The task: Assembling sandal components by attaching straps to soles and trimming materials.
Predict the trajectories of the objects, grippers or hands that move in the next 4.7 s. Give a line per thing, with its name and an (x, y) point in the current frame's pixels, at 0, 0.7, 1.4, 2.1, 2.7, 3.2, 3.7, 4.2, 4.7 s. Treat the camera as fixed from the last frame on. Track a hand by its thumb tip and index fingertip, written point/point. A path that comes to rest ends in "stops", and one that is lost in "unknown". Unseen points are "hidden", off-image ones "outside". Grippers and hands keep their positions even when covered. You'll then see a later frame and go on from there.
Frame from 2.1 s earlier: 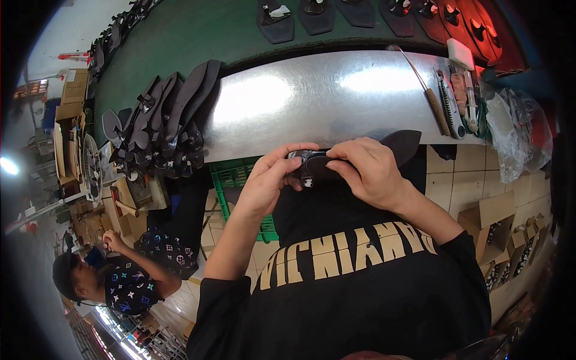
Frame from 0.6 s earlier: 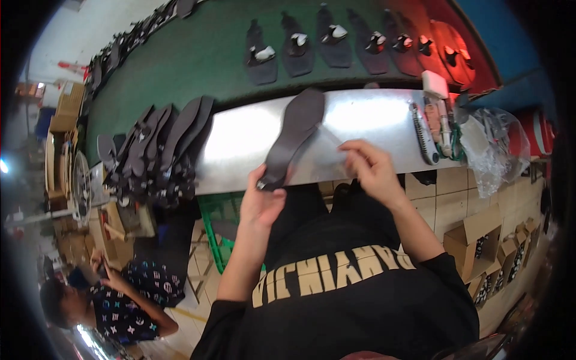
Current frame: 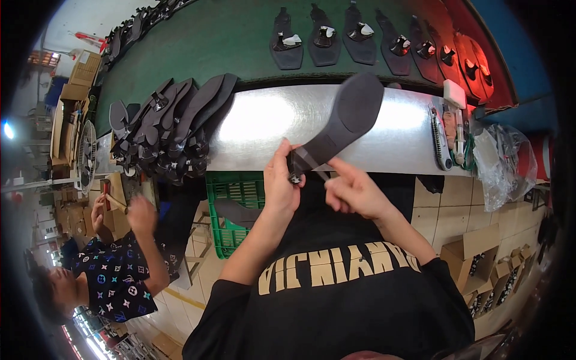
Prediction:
black heeled sandal sole: (337, 129) (341, 123) (138, 75) hidden hidden hidden hidden hidden hidden
thin blade with wooden handle: (328, 179) (312, 181) (311, 181) (315, 174) (283, 194) (313, 181) (313, 180) (309, 181) (343, 122)
black heeled sandal sole: (238, 212) (238, 212) (238, 212) (235, 213) (228, 200) (283, 202) (286, 205) (283, 204) (145, 121)
left hand: (279, 143)/(300, 148) (248, 144)/(290, 158) (110, 140)/(136, 122) (266, 222)/(267, 207) (230, 174)/(217, 167) (276, 159)/(269, 139) (274, 162)/(278, 147) (270, 162)/(275, 146) (159, 150)/(145, 144)
right hand: (329, 183)/(318, 159) (316, 187)/(318, 186) (314, 184)/(315, 191) (318, 179)/(320, 183) (274, 220)/(263, 174) (291, 200)/(290, 197) (293, 201)/(291, 197) (290, 205)/(289, 200) (344, 135)/(338, 112)

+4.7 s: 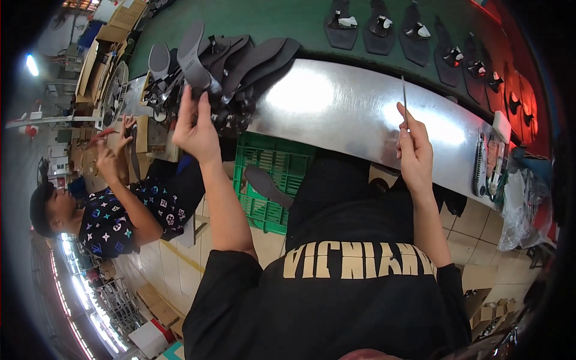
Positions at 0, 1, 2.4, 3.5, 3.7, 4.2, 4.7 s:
thin blade with wooden handle: (406, 119) (399, 124) (361, 164) (371, 175) (371, 168) (454, 125) (457, 138)
black heeled sandal sole: (268, 186) (267, 186) (341, 181) (367, 199) (369, 197) (135, 7) hidden
left hand: (204, 97)/(189, 88) (287, 215)/(292, 208) (334, 134)/(339, 122) (334, 142)/(362, 171) (352, 146)/(376, 164) (157, 61)/(144, 54) (301, 21)/(286, 9)
right hand: (402, 132)/(401, 107) (397, 135)/(392, 118) (342, 179)/(342, 184) (379, 185)/(367, 160) (381, 176)/(365, 156) (456, 136)/(454, 121) (460, 145)/(465, 132)

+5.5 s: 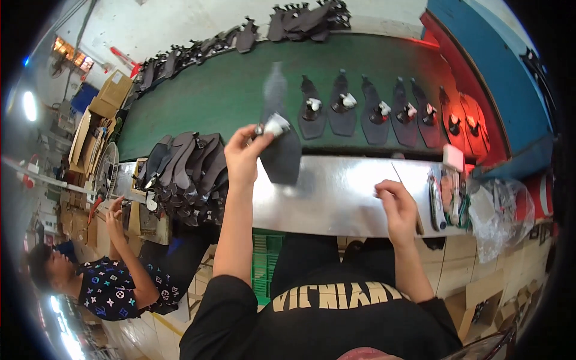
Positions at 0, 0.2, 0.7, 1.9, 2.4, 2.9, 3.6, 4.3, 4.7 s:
thin blade with wooden handle: (405, 191) (405, 191) (405, 191) (405, 191) (405, 191) (405, 191) (405, 191) (405, 191) (382, 209)
black square-toe sandal sole: (279, 133) (349, 217) (338, 243) (341, 254) (342, 251) (347, 253) (345, 253) (347, 257) (335, 225)
glossy black and white heel: (273, 127) (325, 221) (303, 237) (314, 245) (319, 244) (316, 241) (315, 241) (313, 259) (291, 240)
left hand: (271, 140)/(264, 131) (315, 229)/(317, 213) (302, 238)/(300, 219) (307, 254)/(312, 237) (310, 252)/(319, 235) (310, 248)/(317, 227) (308, 247)/(315, 227) (319, 250)/(324, 245) (293, 227)/(295, 221)
right hand: (383, 195)/(382, 185) (362, 211)/(349, 194) (337, 259)/(338, 225) (337, 262)/(332, 240) (335, 259)/(332, 238) (333, 262)/(328, 252) (330, 264)/(332, 256) (334, 260)/(340, 250) (367, 214)/(372, 200)

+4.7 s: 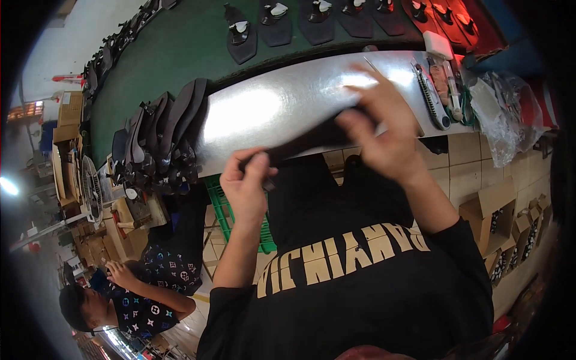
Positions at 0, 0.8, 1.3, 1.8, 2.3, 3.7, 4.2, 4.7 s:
thin blade with wooden handle: (362, 125) (311, 169) (309, 173) (299, 183) (279, 209) (274, 196) (305, 164) (317, 150)
black square-toe sandal sole: (311, 139) (307, 104) (330, 129) (314, 102) (190, 74) hidden hidden hidden
glossy black and white heel: (261, 173) (288, 175) (281, 175) (270, 166) (206, 153) hidden hidden hidden
black heeled sandal sole: hidden (243, 216) (243, 216) (243, 216) (243, 216) (207, 196) (287, 191) (292, 186)
left hand: (261, 156)/(262, 149) (274, 146)/(289, 146) (234, 156)/(282, 158) (226, 150)/(265, 146) (160, 151)/(190, 134) (179, 194)/(169, 187) (275, 152)/(274, 129) (276, 148)/(284, 131)
right hand: (346, 115)/(345, 94) (318, 172)/(305, 149) (311, 177)/(300, 159) (310, 185)/(306, 184) (287, 210)/(287, 211) (269, 222)/(246, 169) (315, 173)/(310, 175) (322, 157)/(307, 159)

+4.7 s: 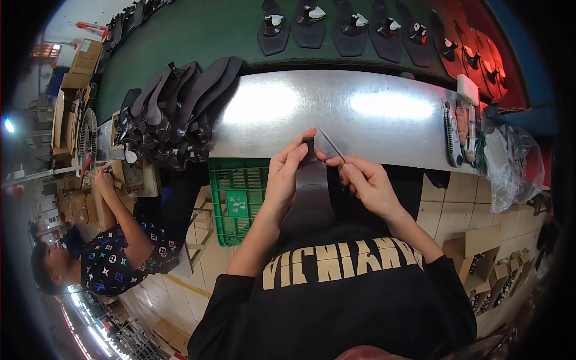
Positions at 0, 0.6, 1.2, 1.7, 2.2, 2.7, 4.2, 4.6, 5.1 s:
thin blade with wooden handle: (342, 157) (337, 149) (334, 181) (335, 165) (414, 109) (425, 115) (434, 130) stops
black heeled sandal sole: (310, 187) (315, 192) (314, 206) (317, 199) (97, 97) hidden hidden hidden hidden
black square-toe sandal sole: (273, 29) (273, 29) (273, 29) (273, 29) (273, 29) (273, 29) (345, 166) (342, 169) (341, 173)
glossy black and white heel: (273, 24) (273, 24) (273, 24) (273, 24) (273, 24) (273, 24) (304, 169) (312, 154) (313, 160)
left hand: (304, 146)/(313, 131) (303, 147)/(322, 145) (275, 153)/(322, 163) (318, 167)/(335, 157) (94, 128)/(83, 128) (246, 32)/(226, 22) (289, 158)/(293, 149) (296, 156)/(304, 137) (302, 170)/(306, 144)
right hand: (347, 166)/(330, 164) (339, 158)/(326, 142) (340, 188)/(322, 160) (344, 171)/(326, 153) (419, 118)/(414, 104) (428, 129)/(431, 108) (346, 186)/(345, 147) (347, 186)/(345, 154) (346, 189)/(342, 157)

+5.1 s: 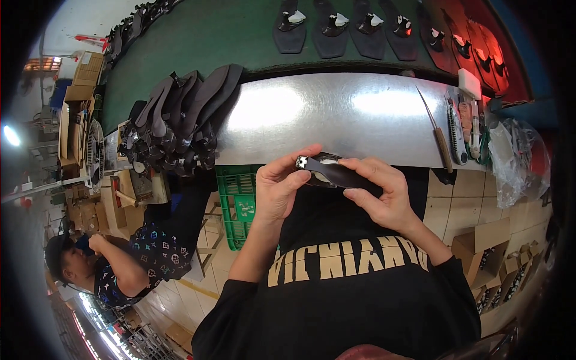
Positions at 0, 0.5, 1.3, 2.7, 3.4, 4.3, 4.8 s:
thin blade with wooden handle: (436, 129) (436, 129) (436, 129) (436, 129) (436, 129) (436, 129) (401, 142)
black square-toe sandal sole: (347, 175) (347, 178) (362, 186) (354, 181) (362, 180) (356, 191) (314, 174)
glossy black and white heel: (315, 167) (315, 169) (323, 185) (322, 171) (320, 184) (318, 196) (269, 184)
left hand: (306, 176)/(309, 150) (311, 179)/(309, 152) (309, 192)/(322, 171) (317, 178)/(324, 156) (312, 172)/(329, 164) (327, 180)/(330, 179) (276, 161)/(284, 156)
right hand: (350, 193)/(344, 163) (351, 191)/(343, 163) (346, 195)/(339, 168) (342, 199)/(343, 186) (350, 187)/(356, 181) (347, 189)/(346, 181) (410, 117)/(412, 99)

